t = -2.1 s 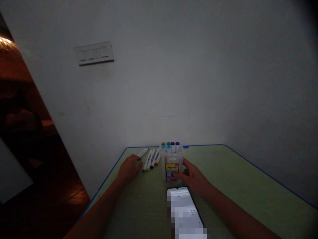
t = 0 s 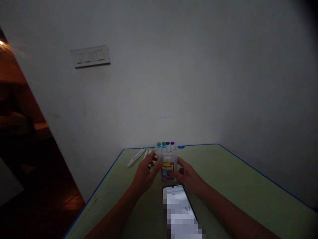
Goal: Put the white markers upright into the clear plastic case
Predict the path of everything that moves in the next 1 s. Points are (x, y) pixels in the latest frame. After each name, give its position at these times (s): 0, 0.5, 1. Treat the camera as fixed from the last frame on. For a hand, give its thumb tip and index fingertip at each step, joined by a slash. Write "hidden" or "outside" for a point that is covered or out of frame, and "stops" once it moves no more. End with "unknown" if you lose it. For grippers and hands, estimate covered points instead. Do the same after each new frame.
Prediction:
left hand: (160, 163)/(160, 152) (163, 168)/(162, 157) (164, 168)/(162, 158)

